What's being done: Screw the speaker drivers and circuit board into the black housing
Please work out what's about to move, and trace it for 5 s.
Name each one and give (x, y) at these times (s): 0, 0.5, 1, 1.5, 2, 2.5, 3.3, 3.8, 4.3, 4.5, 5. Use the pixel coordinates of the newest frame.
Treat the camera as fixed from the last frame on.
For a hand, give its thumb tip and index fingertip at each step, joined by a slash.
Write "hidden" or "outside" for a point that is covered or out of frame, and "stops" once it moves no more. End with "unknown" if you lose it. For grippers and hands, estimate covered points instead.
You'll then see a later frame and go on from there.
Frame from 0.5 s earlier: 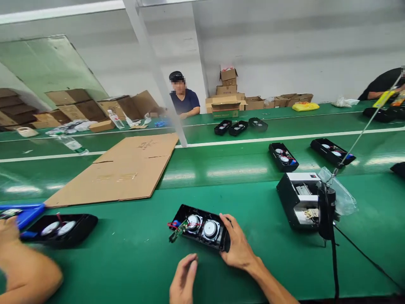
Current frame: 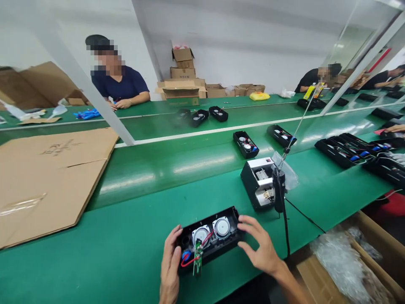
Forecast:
black speaker housing: (209, 238) (208, 239) (212, 235) (214, 234) (215, 235) (213, 234) (212, 233) (213, 225) (210, 223) stops
left hand: (176, 245)/(181, 232) (176, 248)/(185, 239) (202, 258)/(198, 246) (196, 257)/(202, 252) (201, 258)/(205, 253) (201, 255)/(203, 253) (201, 257)/(205, 248) (203, 250)/(202, 247) (202, 240)/(200, 224) (202, 238)/(200, 223) (203, 239)/(194, 232)
right hand: (242, 240)/(235, 227) (207, 228)/(204, 231) (213, 249)/(212, 254) (213, 246)/(207, 253) (215, 259)/(207, 257) (210, 254)/(207, 254) (212, 247)/(207, 253) (209, 250)/(201, 241) (206, 236)/(202, 227) (204, 236)/(200, 226) (204, 235)/(196, 223)

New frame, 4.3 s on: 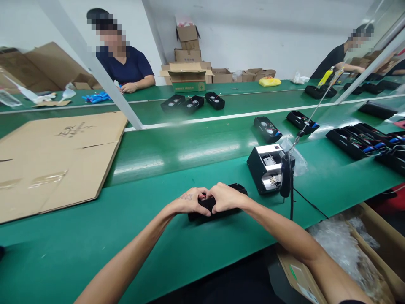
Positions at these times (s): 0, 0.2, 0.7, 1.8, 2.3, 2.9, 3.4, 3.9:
black speaker housing: (216, 203) (216, 202) (216, 203) (223, 199) stops
black electric screwdriver: (286, 176) (286, 176) (286, 176) (331, 174) (293, 177) (315, 161) (312, 161) (291, 173)
left hand: (209, 216)/(207, 203) (210, 214)/(207, 202) (211, 215)/(202, 209) (220, 212)/(214, 215) (225, 213)/(217, 216) stops
right hand: (213, 213)/(209, 205) (211, 213)/(208, 204) (211, 213)/(204, 202) (302, 167)/(309, 164) (272, 179)/(275, 172) (293, 158)/(302, 154) (290, 158)/(298, 156) (274, 176)/(280, 170)

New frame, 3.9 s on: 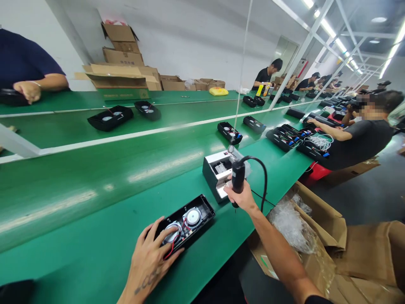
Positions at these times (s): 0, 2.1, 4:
black electric screwdriver: (238, 180) hidden (218, 216)
left hand: (179, 241)/(171, 250) (174, 248)/(176, 244) (193, 232)/(195, 234)

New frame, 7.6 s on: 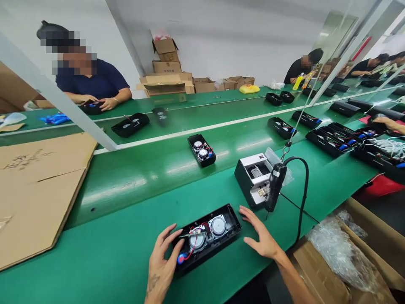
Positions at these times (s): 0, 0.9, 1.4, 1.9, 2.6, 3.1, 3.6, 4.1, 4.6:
black speaker housing: (206, 236) (208, 235) (210, 235) (207, 225) stops
left hand: (180, 239)/(181, 231) (202, 259)/(200, 246) (201, 257)/(202, 253) (200, 252)/(198, 244) (200, 240)/(189, 241) (201, 241)/(190, 241) (199, 238)/(187, 237) (200, 240)/(188, 239) (200, 244)/(193, 243)
right hand: (245, 238)/(240, 212) (215, 245)/(211, 248) (215, 256)/(208, 260) (205, 242)/(200, 240) (202, 237)/(195, 230) (202, 239)/(193, 229) (201, 236)/(196, 227) (201, 237)/(193, 228) (206, 234)/(198, 224)

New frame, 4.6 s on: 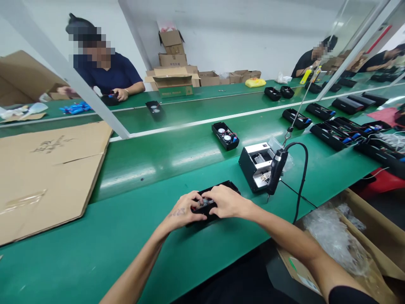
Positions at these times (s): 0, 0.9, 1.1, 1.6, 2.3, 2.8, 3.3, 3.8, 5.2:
black speaker housing: (211, 203) (214, 209) (214, 209) (214, 212) (214, 212) (214, 213) (215, 214) (214, 213) (221, 207)
black electric screwdriver: (277, 171) (312, 177) (313, 169) (289, 172) (291, 182) (290, 183) (289, 184) (291, 186) hidden
left hand: (207, 218)/(200, 217) (206, 221)/(207, 224) (206, 222)/(207, 224) (208, 230)/(206, 227) (207, 230)/(206, 227) (207, 229)/(207, 228) (204, 229)/(208, 228) (206, 229)/(208, 229) (219, 221)/(220, 219)
right hand: (212, 208)/(205, 200) (290, 169)/(295, 170) (290, 162)/(299, 161) (270, 173)/(276, 171) (272, 185)/(276, 179) (272, 186)/(276, 181) stops

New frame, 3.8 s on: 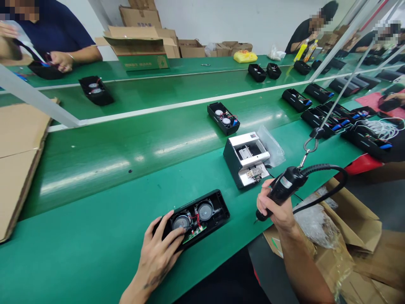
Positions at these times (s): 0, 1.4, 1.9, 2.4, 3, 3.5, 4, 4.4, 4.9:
black speaker housing: (194, 220) (201, 212) (203, 210) (201, 217) (192, 222) stops
black electric screwdriver: (282, 191) hidden hidden (253, 222) (252, 209) (250, 214) (281, 218) (257, 216) (275, 221)
left hand: (183, 240)/(185, 240) (198, 229)/(200, 227) (196, 229)/(202, 227) (195, 237)/(193, 236) (205, 224)/(208, 220) (204, 225)/(207, 221) (205, 225)/(207, 223) stops

